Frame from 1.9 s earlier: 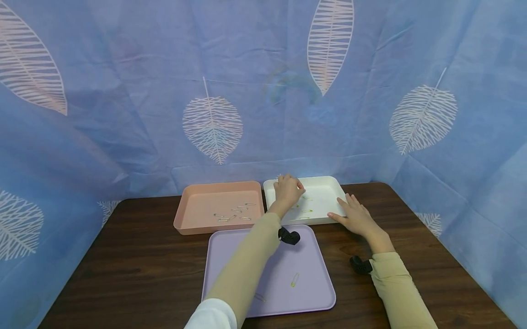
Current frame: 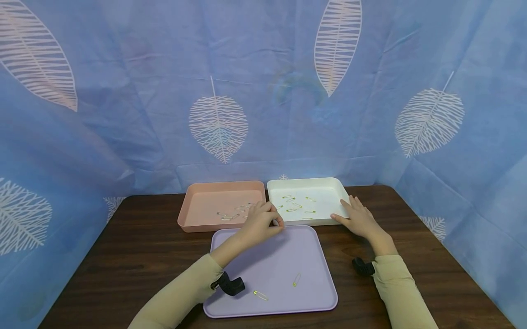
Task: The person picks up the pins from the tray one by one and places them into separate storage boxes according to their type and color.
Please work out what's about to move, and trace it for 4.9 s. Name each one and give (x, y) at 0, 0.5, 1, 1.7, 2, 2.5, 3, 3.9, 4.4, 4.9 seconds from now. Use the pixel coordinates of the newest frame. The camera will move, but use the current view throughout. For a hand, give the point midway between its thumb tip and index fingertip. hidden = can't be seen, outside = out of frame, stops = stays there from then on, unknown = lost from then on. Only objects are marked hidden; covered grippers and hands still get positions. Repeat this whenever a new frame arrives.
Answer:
gold safety pin: (261, 296) (261, 296) (261, 296) (261, 296) (262, 296) (263, 292) (270, 267) (287, 227) (302, 210) (308, 203)
left hand: (289, 229) (278, 245) (269, 267) (264, 292) (262, 294) (261, 292) (269, 268) (288, 225) (304, 210) (311, 202)

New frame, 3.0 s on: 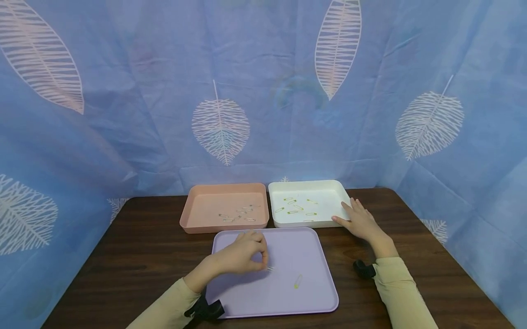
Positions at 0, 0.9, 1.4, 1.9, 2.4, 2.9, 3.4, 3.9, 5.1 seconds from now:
gold safety pin: (271, 268) (288, 229) (303, 212) (310, 205) (313, 203) (314, 204) (308, 205) stops
left hand: (270, 269) (289, 226) (305, 212) (312, 204) (316, 201) (318, 201) (316, 203) (310, 208) (308, 247)

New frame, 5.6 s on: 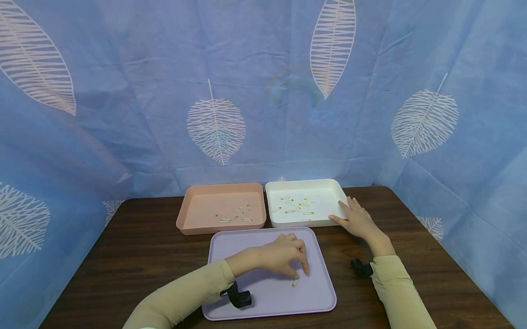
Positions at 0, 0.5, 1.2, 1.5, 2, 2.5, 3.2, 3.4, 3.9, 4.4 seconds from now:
gold safety pin: (296, 282) (296, 282) (301, 279) (302, 264) (294, 236) (291, 216) (284, 206) (281, 205) stops
left hand: (308, 276) (302, 281) (299, 277) (301, 261) (298, 231) (294, 212) (287, 201) (285, 200) (282, 199) (280, 198)

